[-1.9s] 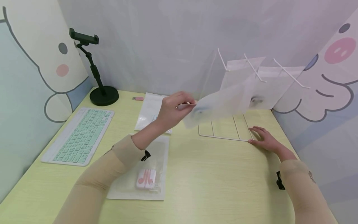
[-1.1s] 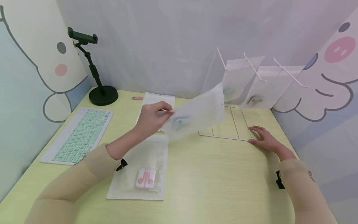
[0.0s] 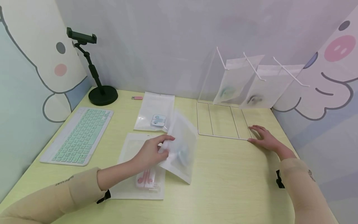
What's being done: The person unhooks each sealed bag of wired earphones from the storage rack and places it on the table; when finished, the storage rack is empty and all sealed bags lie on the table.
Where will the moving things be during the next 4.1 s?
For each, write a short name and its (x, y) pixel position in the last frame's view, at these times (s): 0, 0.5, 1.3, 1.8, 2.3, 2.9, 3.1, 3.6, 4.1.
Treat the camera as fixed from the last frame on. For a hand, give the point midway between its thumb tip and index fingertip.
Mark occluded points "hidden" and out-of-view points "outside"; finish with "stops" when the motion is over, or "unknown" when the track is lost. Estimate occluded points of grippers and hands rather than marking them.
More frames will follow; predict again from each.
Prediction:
sealed bag with pale blue-white earphones: (181, 147) (183, 158) (193, 170) stops
left hand: (170, 147) (171, 161) (179, 173) (179, 168) (176, 169) (196, 129) (199, 125) stops

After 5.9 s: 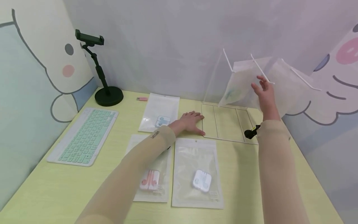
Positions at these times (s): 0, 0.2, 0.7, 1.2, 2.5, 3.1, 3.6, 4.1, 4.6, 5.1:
sealed bag with teal earphones: (243, 80) (243, 81) (240, 81) (246, 82) (261, 91) (269, 95) (275, 98) (282, 101) (288, 105) (291, 108)
right hand: (257, 78) (257, 77) (258, 84) (259, 89) (283, 95) (298, 96) (309, 95) (316, 99) (324, 103) (328, 106)

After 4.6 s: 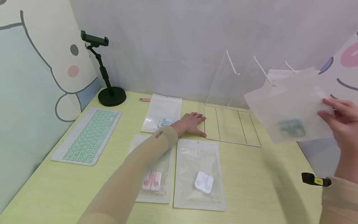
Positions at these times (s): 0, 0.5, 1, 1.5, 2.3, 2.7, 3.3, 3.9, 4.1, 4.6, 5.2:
sealed bag with teal earphones: (291, 106) (293, 110) (296, 120) (284, 143) (264, 168) (255, 171) (251, 175) (247, 177) stops
right hand: (327, 105) (331, 108) (330, 121) (314, 138) (283, 162) (273, 166) (266, 170) (259, 172) (259, 172) (263, 158) (283, 122)

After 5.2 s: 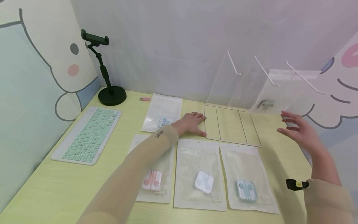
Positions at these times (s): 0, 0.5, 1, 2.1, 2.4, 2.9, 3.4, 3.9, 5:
sealed bag with black earphones: (281, 91) (281, 91) (281, 91) (285, 93) (286, 94) (291, 99) (297, 104) (304, 110) (319, 116)
right hand: (283, 122) (303, 101) (308, 90) (300, 98) (300, 100) (303, 105) (314, 107) (324, 109) (346, 113)

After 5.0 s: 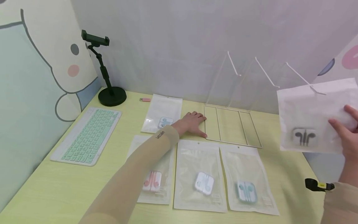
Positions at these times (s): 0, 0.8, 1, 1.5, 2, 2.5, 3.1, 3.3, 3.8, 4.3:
sealed bag with black earphones: (319, 117) hidden hidden hidden (316, 172) (306, 181) (300, 184) (298, 184) (295, 184) (294, 186)

